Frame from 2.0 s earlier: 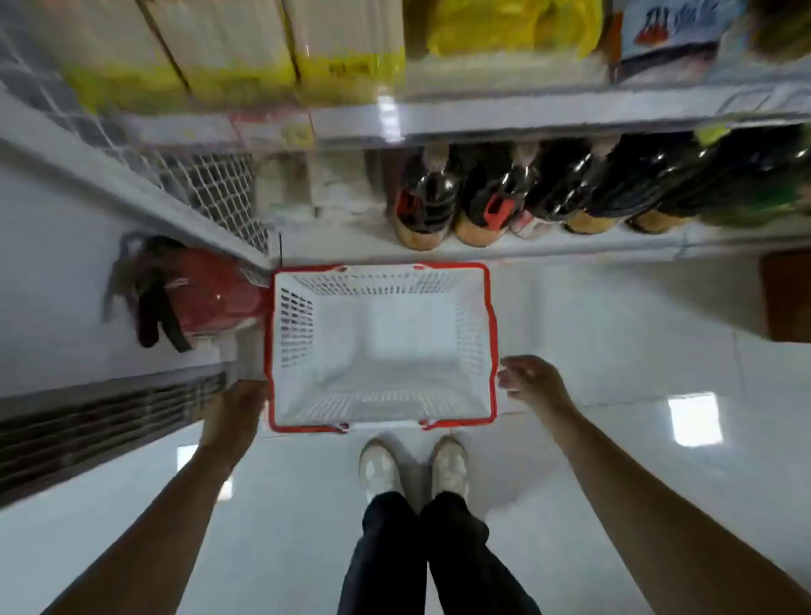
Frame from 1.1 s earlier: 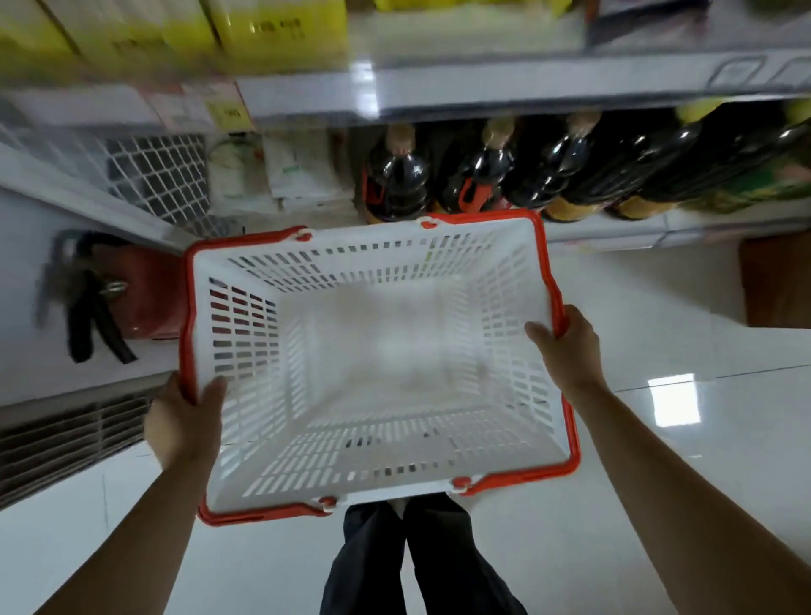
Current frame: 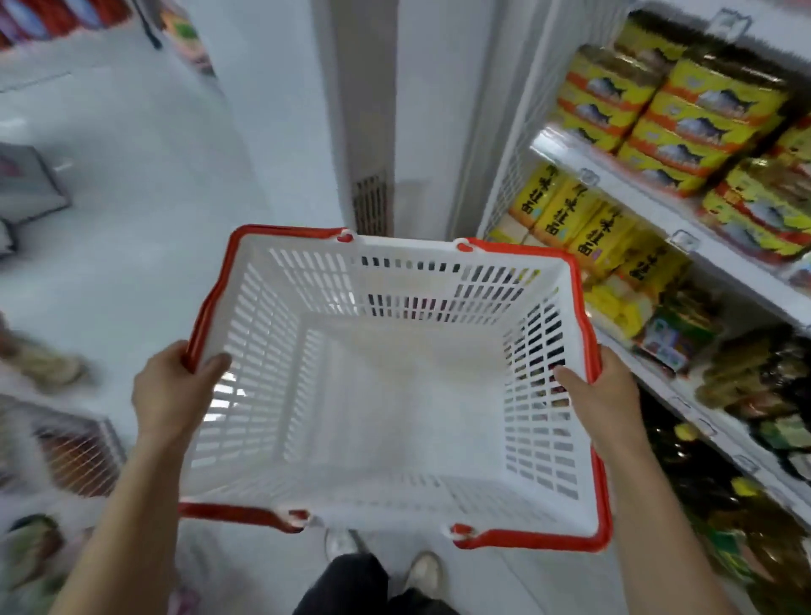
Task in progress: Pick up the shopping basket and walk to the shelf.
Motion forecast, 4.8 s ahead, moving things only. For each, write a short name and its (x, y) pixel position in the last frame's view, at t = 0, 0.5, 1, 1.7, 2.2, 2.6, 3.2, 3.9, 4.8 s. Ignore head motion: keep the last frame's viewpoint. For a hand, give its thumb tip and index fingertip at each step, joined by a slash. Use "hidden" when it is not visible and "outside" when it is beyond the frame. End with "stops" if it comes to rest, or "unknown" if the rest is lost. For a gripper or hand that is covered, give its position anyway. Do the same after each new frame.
white shopping basket with red handles: (399, 391) (207, 363) (130, 249) (59, 128) (25, 71) (9, 32) outside outside (153, 36)
left hand: (229, 356)/(215, 369) outside outside outside outside outside outside outside outside
right hand: (554, 366)/(571, 350) (326, 277)/(336, 262) (223, 173)/(231, 164) (131, 73)/(148, 69) (82, 18)/(108, 12) outside outside outside (168, 24)/(168, 24)

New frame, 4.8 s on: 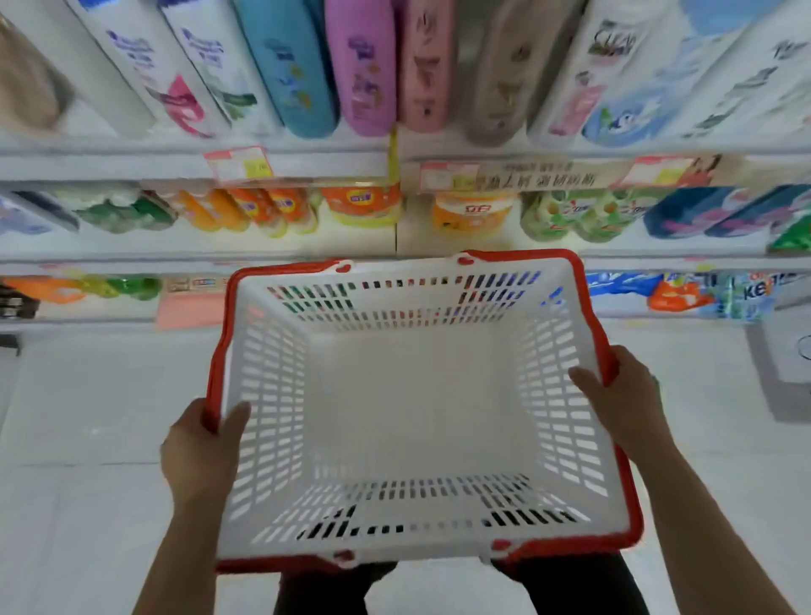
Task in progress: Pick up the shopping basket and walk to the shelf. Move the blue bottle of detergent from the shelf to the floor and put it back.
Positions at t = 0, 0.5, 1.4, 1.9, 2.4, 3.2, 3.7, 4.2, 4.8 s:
white shopping basket with red handles: (418, 408) (447, 398) (418, 336) stops
blue detergent pump bottle: (757, 212) (757, 212) (757, 212) (757, 212) (757, 212) (803, 194) (792, 190) (793, 206) (726, 263)
left hand: (242, 403)/(224, 428) (359, 383)/(354, 394) (402, 342)/(381, 331) (500, 287)/(518, 257) (614, 270)/(637, 235) (676, 255)/(704, 217) (717, 246)/(736, 213) (781, 233)/(762, 199) (725, 285)/(691, 231)
right hand: (572, 370)/(591, 372) (544, 379)/(553, 380) (530, 356)/(548, 347) (541, 268)/(566, 242) (713, 214)/(772, 215) (763, 205)/outside (744, 211)/outside (755, 240)/outside (699, 301)/(746, 256)

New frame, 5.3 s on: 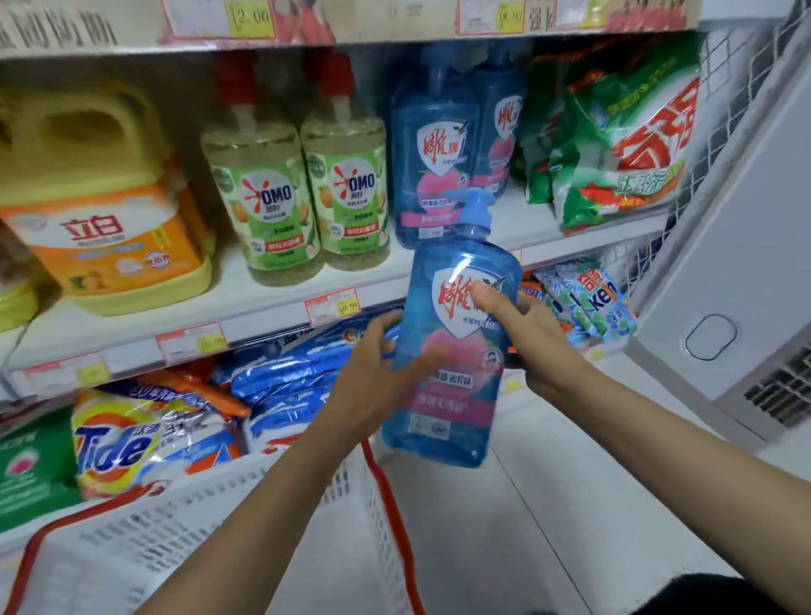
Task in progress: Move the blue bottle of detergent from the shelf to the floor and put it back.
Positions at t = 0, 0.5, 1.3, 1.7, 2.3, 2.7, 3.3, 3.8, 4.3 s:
blue detergent pump bottle: (452, 345) (471, 354) (503, 393) (499, 382) (495, 390) (493, 402) (514, 431) (539, 468) (541, 476)
left hand: (444, 346)/(417, 318) (453, 362)/(449, 342) (511, 424)/(483, 396) (497, 391)/(472, 369) (491, 375)/(473, 348) (514, 430)/(462, 378) (504, 443)/(488, 405) (550, 494)/(518, 461) (399, 286)/(389, 237)
right hand: (468, 288)/(465, 299) (471, 309)/(480, 303) (527, 330)/(514, 336) (520, 319)/(524, 303) (506, 359)/(507, 285) (507, 298)/(514, 318) (517, 409)/(518, 389) (559, 465)/(545, 440) (461, 206)/(473, 175)

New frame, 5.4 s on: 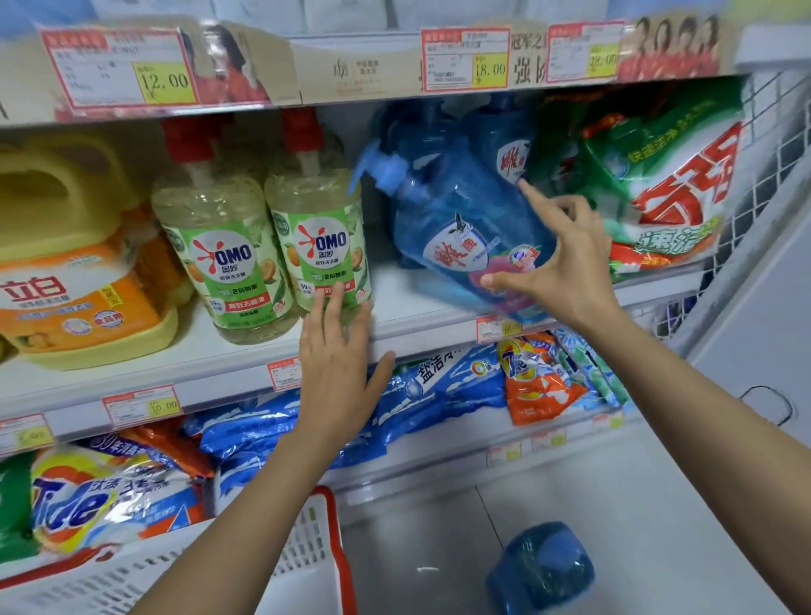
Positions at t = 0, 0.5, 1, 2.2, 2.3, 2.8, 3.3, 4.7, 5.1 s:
blue detergent pump bottle: (541, 571) (541, 571) (541, 571) (541, 571) (541, 571) (541, 571) (541, 571) (537, 581) outside
blue detergent pump bottle: (469, 235) (400, 429) (373, 500) (403, 503) (412, 516) (410, 565) (403, 537) outside outside
left hand: (391, 348)/(367, 302) (364, 418)/(370, 394) (412, 516)/(379, 453) (408, 516)/(369, 459) (443, 540)/(371, 473) (415, 528)/(403, 461) (403, 523)/(389, 455) (487, 601)/(467, 609) outside
right hand: (479, 279)/(521, 184) (431, 396)/(423, 396) (434, 438)/(407, 422) (444, 406)/(461, 349) (402, 446)/(455, 365) (420, 515)/(422, 400) (418, 516)/(436, 416) (573, 610)/(546, 572) outside

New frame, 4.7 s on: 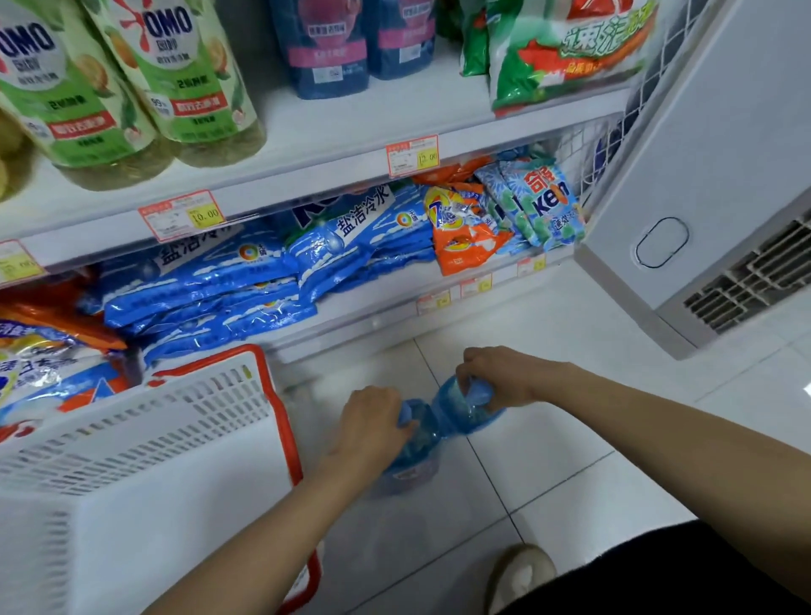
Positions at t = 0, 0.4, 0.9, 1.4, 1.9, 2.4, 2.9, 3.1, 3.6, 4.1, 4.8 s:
blue detergent pump bottle: (466, 403) (481, 441) (489, 432) stops
blue detergent pump bottle: (408, 444) (426, 472) (415, 473) stops
blue detergent pump bottle: (403, 32) (403, 32) (403, 32) (403, 32) outside outside outside outside (354, 191) (380, 210) (360, 224)
left hand: (410, 410)/(392, 418) (424, 446)/(409, 449) (376, 285)/(364, 269) (325, 194)/(296, 125) (320, 189)/(299, 125) (356, 95)/(330, 39) outside/(352, 8) (364, 91)/(344, 80) (433, 303)/(360, 227) (384, 268)/(375, 238) (387, 283)/(335, 250)
right hand: (484, 407)/(464, 385) (496, 442)/(473, 420) (423, 315)/(418, 304) (382, 4)/outside (377, 18)/outside (385, 11)/(442, 2) outside/(382, 25) (447, 12)/(387, 65) (402, 156)/(405, 177) (413, 171)/(412, 186) (379, 162)/(402, 150)

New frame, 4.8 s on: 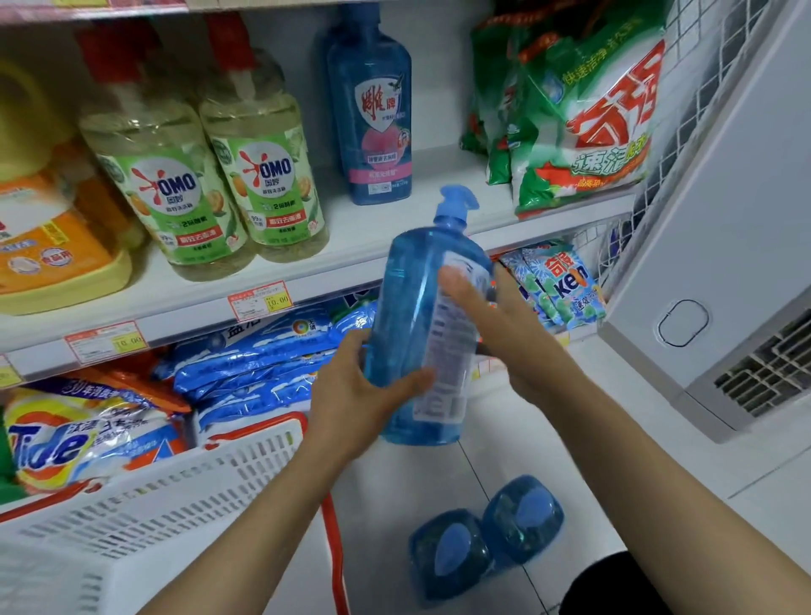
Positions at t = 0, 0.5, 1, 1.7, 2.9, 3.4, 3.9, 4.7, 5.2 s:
blue detergent pump bottle: (427, 332) (437, 342) (430, 362) (450, 402) (487, 458) stops
blue detergent pump bottle: (371, 117) (371, 117) (371, 117) (371, 117) (371, 117) (376, 117) (384, 129) (390, 162) (376, 317)
left hand: (437, 369)/(389, 337) (399, 341)/(421, 355) (412, 373)/(392, 324) (468, 416)/(431, 358) (413, 336)/(410, 320) (331, 245)/(312, 196) (331, 249)/(310, 198) (371, 216)/(351, 177) (359, 321)/(310, 258)
right hand: (435, 277)/(448, 261) (437, 318)/(435, 278) (431, 326)/(447, 277) (460, 321)/(467, 338) (467, 334)/(464, 325) (365, 142)/(406, 110) (382, 157)/(410, 96) (407, 215)/(436, 113) (374, 323)/(383, 286)

